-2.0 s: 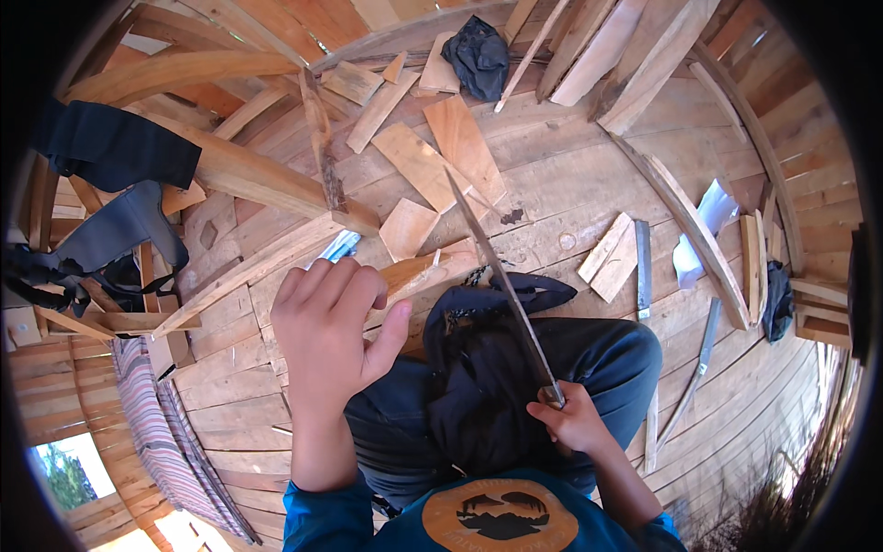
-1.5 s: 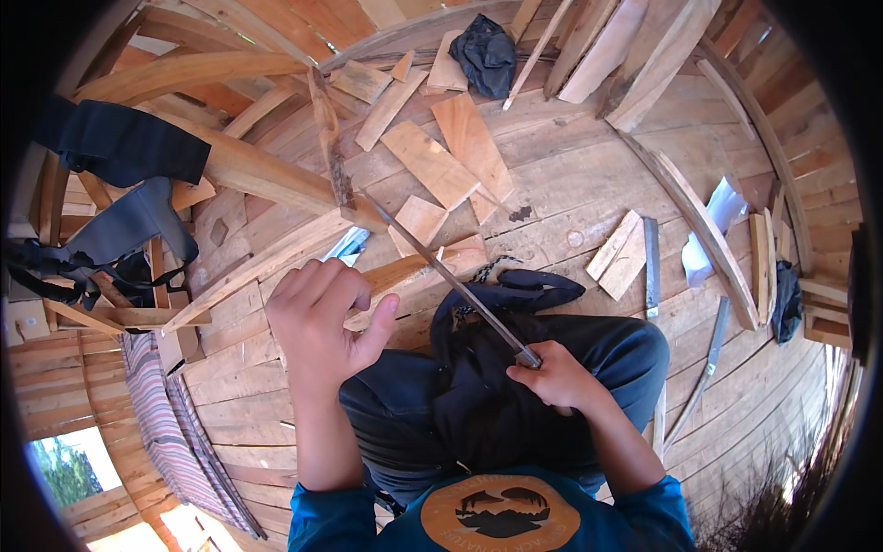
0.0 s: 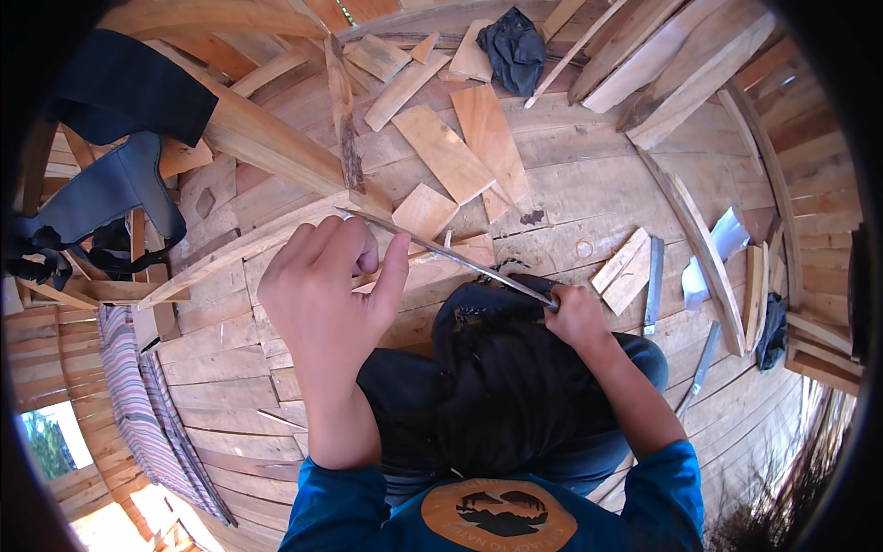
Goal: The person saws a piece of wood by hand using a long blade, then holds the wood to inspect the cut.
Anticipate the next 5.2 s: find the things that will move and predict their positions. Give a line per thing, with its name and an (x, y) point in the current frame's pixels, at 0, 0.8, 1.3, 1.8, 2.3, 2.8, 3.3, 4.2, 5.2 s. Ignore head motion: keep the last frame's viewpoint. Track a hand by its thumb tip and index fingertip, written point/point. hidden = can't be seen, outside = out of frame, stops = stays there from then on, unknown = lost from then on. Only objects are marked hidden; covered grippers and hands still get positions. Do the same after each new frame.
machete with wooden handle: (462, 259) (463, 266) (470, 252) (504, 212) (512, 207) (551, 189) (578, 180) (429, 276) (341, 288)
thin flat wooden plank: (382, 266) (407, 266) (399, 250) (422, 309) (429, 307) (420, 296) (417, 352) (400, 351) (403, 364)
left hand: (397, 239)/(363, 271) (428, 270)/(392, 295) (383, 250)/(357, 291) (341, 279)/(290, 203) (399, 356)/(354, 314) (368, 336)/(346, 287) (368, 311)/(328, 263) (391, 352)/(361, 337) (381, 384)/(357, 389)
right hand: (548, 305)/(554, 301) (546, 320)/(553, 316) (551, 316)/(557, 316) (557, 304)/(564, 308) (558, 297)/(564, 300) (566, 270)/(574, 281) (575, 257)/(583, 270) (490, 367)/(469, 413) (449, 421)/(456, 442)

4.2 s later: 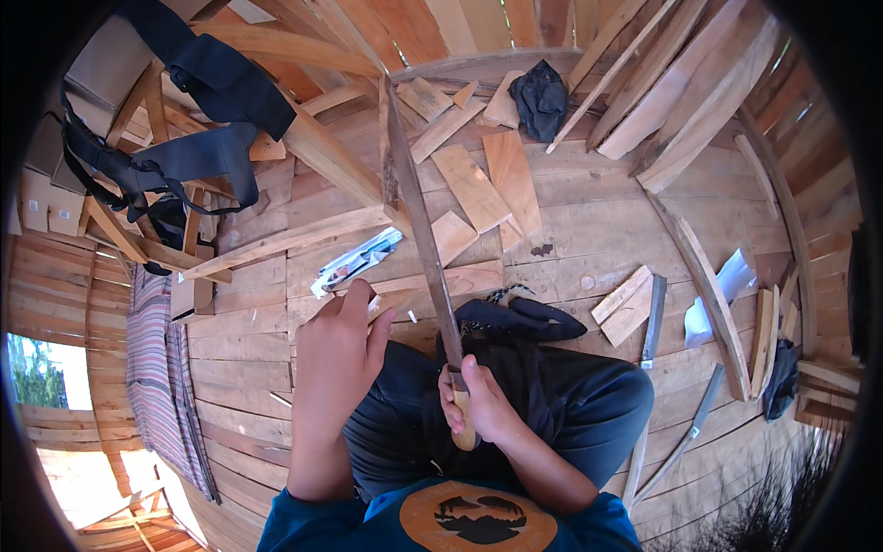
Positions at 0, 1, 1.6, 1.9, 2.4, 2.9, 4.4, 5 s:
machete with wooden handle: (432, 269) (363, 267) (419, 293) (360, 271) (346, 278) (436, 296) (374, 323) (368, 329)
thin flat wooden plank: (392, 301) (394, 319) (384, 321) (401, 314) (391, 317) (394, 323) (397, 347) (389, 348)
left hand: (389, 314)/(368, 297) (377, 341)/(357, 340) (370, 344)/(353, 341) (380, 347)/(364, 343) (368, 350)/(354, 346) (368, 360)/(354, 356) (374, 402)/(377, 392) (363, 402)/(369, 393)
right hand: (471, 349)/(450, 395) (428, 388)/(434, 419) (451, 372)/(458, 406) (429, 389)/(437, 419) (425, 388)/(432, 418) (458, 369)/(461, 407) (446, 425)/(455, 455) (445, 427)/(459, 456)

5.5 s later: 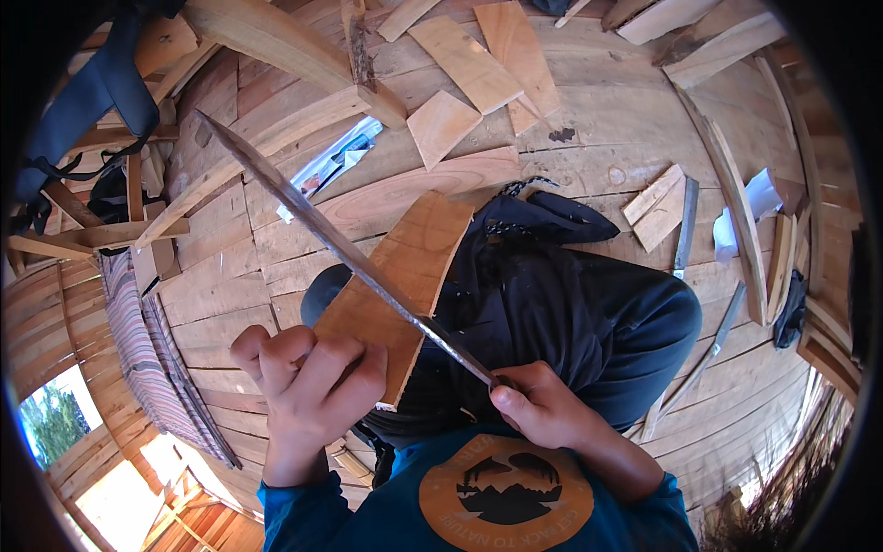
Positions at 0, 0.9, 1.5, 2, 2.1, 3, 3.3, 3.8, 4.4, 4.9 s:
machete with wooden handle: (362, 264) (337, 302) (332, 286) (334, 190) (323, 201) (296, 242) (300, 248) (333, 243) (449, 192) (396, 169)
thin flat wooden plank: (396, 286) (383, 290) (384, 286) (392, 253) (390, 258) (389, 253) (392, 264) (394, 267) (386, 262) (384, 253)
left hand: (372, 372)/(375, 360) (353, 372)/(351, 365) (362, 372)/(343, 357) (372, 303)/(339, 309) (376, 310)/(342, 315) (364, 321)/(333, 326) (378, 331)/(346, 336) (373, 319)/(346, 325) (372, 303)/(344, 301) (384, 281)/(351, 281)
right hand: (489, 394)/(499, 414) (463, 398)/(485, 410) (465, 380)/(486, 393) (446, 339)/(456, 364) (452, 335)/(471, 361) (434, 359)/(452, 380) (447, 366)/(465, 375) (444, 378)/(463, 360) (511, 314)/(518, 336) (485, 317)/(496, 327)

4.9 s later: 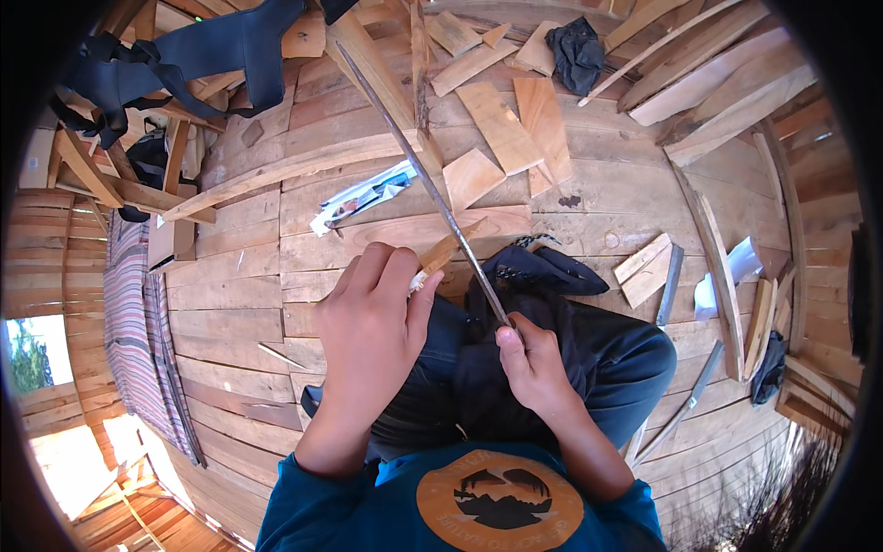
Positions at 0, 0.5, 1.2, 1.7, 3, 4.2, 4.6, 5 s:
machete with wooden handle: (441, 204) (452, 216) (501, 243) (515, 252) (510, 220) (492, 236) (493, 232) (490, 229)
thin flat wooden plank: (437, 257) (423, 248) (477, 235) (515, 209) (485, 177) (460, 210) (463, 209) (448, 200)
left hand: (432, 278)/(408, 273) (422, 259)/(394, 252) (473, 251)/(454, 233) (505, 223)/(494, 194) (490, 184)/(467, 144) (441, 195)/(409, 165) (440, 195)/(409, 168) (425, 180)/(395, 153)
right hand: (495, 331)/(501, 346) (508, 335)/(506, 358) (526, 348)/(519, 373) (537, 325)/(521, 355) (530, 323)/(508, 353) (504, 326)/(503, 348) (510, 315)/(508, 341) (514, 315)/(506, 339)

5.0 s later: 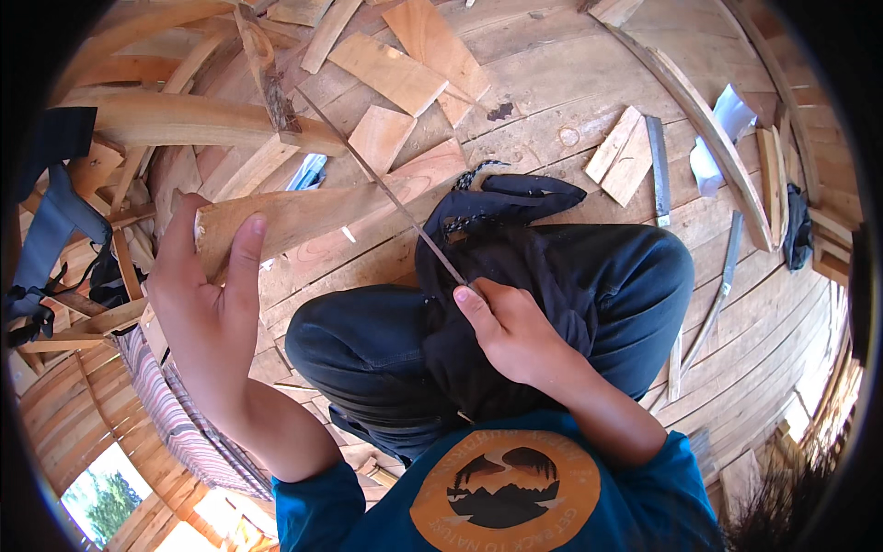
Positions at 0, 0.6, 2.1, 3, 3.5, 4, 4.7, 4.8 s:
machete with wooden handle: (393, 200) (432, 219) outside outside outside outside outside outside
thin flat wooden plank: (297, 218) (299, 219) (350, 190) (333, 217) (320, 237) (320, 232) (333, 224) (325, 228)
left hand: (251, 220)/(216, 208) (259, 216)/(220, 202) (418, 352)/(389, 392) (507, 248)/(504, 248) (514, 296)/(511, 274) (465, 340)/(445, 271) (444, 414)/(411, 358) (367, 384)/(278, 338)
right hand: (457, 291)/(470, 312) (486, 302)/(500, 321) (353, 133)/(395, 143) (333, 146)/(384, 127) (320, 178)/(361, 161) (319, 171)/(366, 159) (321, 173)/(368, 146) (313, 184)/(357, 150)

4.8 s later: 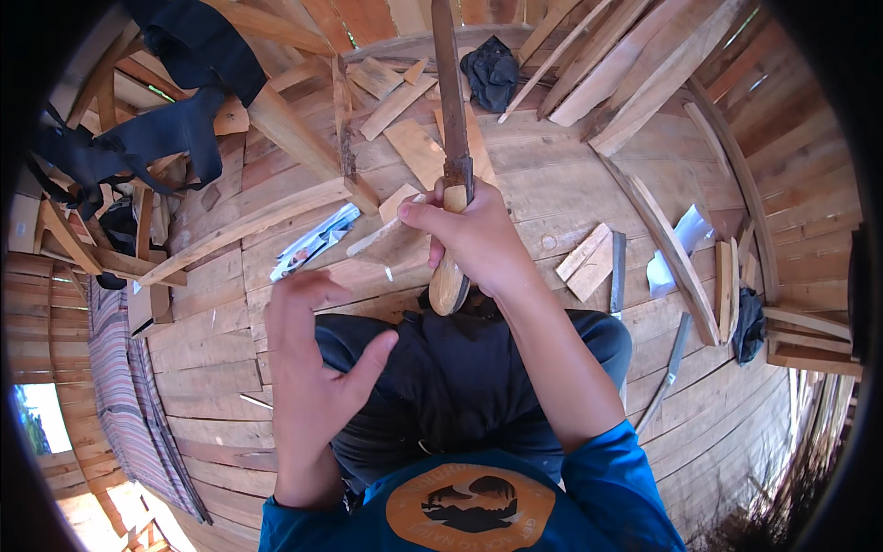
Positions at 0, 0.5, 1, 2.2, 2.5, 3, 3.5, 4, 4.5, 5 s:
machete with wooden handle: (453, 108) (464, 197) (445, 274) (599, 230) (588, 127) (465, 109) (529, 128) (495, 133) (489, 192) (424, 223)
thin flat wooden plank: (390, 241) (374, 250) (344, 271) (516, 268) (499, 182) (424, 165) (446, 218) (400, 242) (374, 234) (385, 215)
left hand: (390, 342)/(350, 287) (382, 260)/(335, 236) (336, 273)/(317, 271) (441, 410)/(450, 401) (434, 277)/(404, 195) (409, 185)/(407, 171) (427, 229)/(413, 219) (394, 247)/(376, 214) (360, 240)/(346, 224) (346, 217)/(349, 207)
right hand: (398, 212)/(421, 204) (457, 321)/(476, 318) (465, 412)/(483, 402) (515, 319)/(539, 308) (516, 241)/(539, 228) (456, 225)/(464, 213) (467, 219)/(486, 215) (442, 233)/(463, 227) (449, 298)/(467, 294) (423, 324)/(440, 332)

